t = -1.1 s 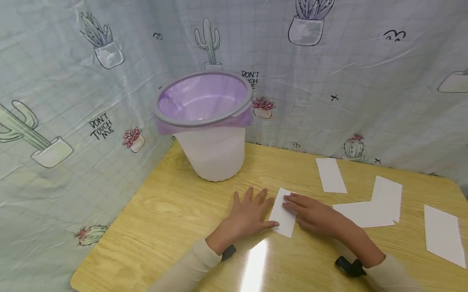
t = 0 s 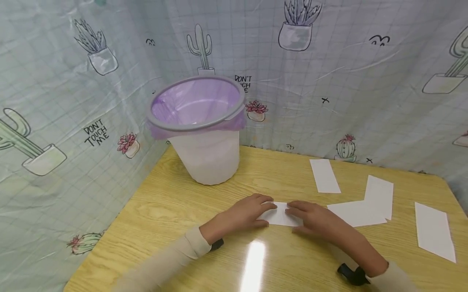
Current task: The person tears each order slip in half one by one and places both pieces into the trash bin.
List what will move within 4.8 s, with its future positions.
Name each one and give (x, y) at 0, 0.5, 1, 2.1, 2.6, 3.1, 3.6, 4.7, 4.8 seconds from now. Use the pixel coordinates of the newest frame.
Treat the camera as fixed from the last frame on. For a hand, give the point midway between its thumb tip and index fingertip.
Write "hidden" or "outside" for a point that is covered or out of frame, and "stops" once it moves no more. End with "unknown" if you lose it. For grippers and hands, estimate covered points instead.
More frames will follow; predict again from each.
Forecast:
white paper order slip: (282, 214) (279, 215) (279, 215) (282, 203) (288, 197) (285, 190) (287, 184) (300, 178) (301, 178)
left hand: (270, 216) (269, 220) (269, 218) (275, 200) (281, 188) (282, 183) (286, 176) (296, 161) (297, 161)
right hand: (289, 222) (286, 223) (286, 224) (288, 205) (291, 191) (288, 184) (289, 178) (306, 163) (308, 163)

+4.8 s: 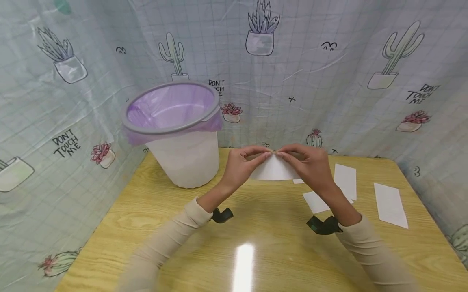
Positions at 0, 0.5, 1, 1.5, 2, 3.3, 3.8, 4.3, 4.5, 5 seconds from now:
white paper order slip: (274, 168) (279, 162) (273, 154) (264, 150) (255, 146) (225, 131) (217, 121) (205, 110) (196, 107) (184, 101)
torn half of white slip: hidden hidden hidden hidden hidden (280, 140) (280, 138) (271, 134) (269, 131) (260, 122)
left hand: (270, 153) (265, 150) (256, 146) (246, 140) (238, 135) (212, 122) (203, 112) (191, 101) (182, 96) (169, 91)
right hand: (279, 154) (285, 151) (279, 144) (271, 139) (262, 132) (274, 128) (273, 125) (266, 121) (264, 118) (258, 107)

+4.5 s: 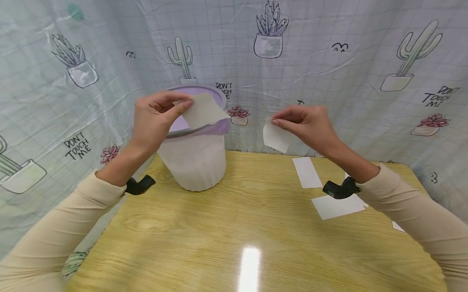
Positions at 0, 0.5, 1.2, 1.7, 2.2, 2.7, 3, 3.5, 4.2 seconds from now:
white paper order slip: (203, 110) (192, 105) (183, 97) (182, 94) (179, 90) (173, 87) (174, 81) (171, 79) (168, 79)
torn half of white slip: (277, 135) (268, 126) (255, 125) (244, 122) (234, 111) (231, 93) (226, 82) (206, 76) (203, 81)
left hand: (190, 100) (177, 95) (169, 87) (167, 84) (163, 80) (160, 77) (160, 72) (162, 68) (163, 64)
right hand: (272, 122) (266, 111) (254, 109) (243, 105) (230, 93) (227, 74) (218, 63) (193, 59) (189, 68)

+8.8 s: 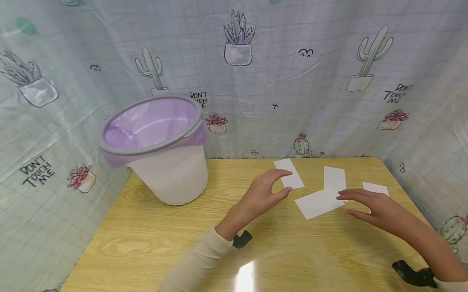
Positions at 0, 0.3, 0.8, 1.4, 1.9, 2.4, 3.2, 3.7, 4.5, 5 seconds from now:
white paper order slip: (320, 204) (320, 204) (321, 201) (322, 207) (316, 199) (317, 190) (321, 188) (317, 184) (312, 179) (306, 180)
left hand: (291, 182) (303, 190) (314, 203) (311, 213) (308, 199) (312, 186) (317, 181) (312, 175) (306, 165) (300, 168)
right hand: (341, 207) (335, 206) (325, 206) (326, 210) (323, 201) (320, 187) (324, 184) (321, 177) (317, 167) (315, 172)

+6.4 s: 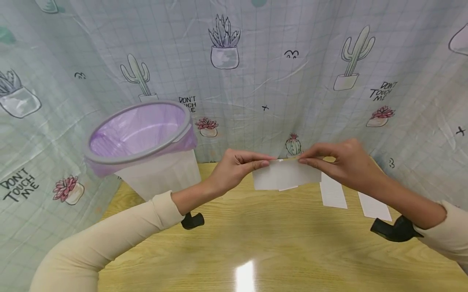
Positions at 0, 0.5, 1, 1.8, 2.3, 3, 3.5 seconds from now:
white paper order slip: (287, 174) (283, 172) (280, 170) (304, 149) (279, 136) (237, 114) (215, 104)
torn half of white slip: hidden hidden hidden (213, 141) (181, 123) (156, 103) (149, 100)
left hand: (269, 162) (264, 159) (261, 158) (213, 129) (183, 111) (159, 94) (150, 91)
right hand: (302, 164) (298, 160) (293, 159) (308, 138) (279, 125) (229, 100) (208, 89)

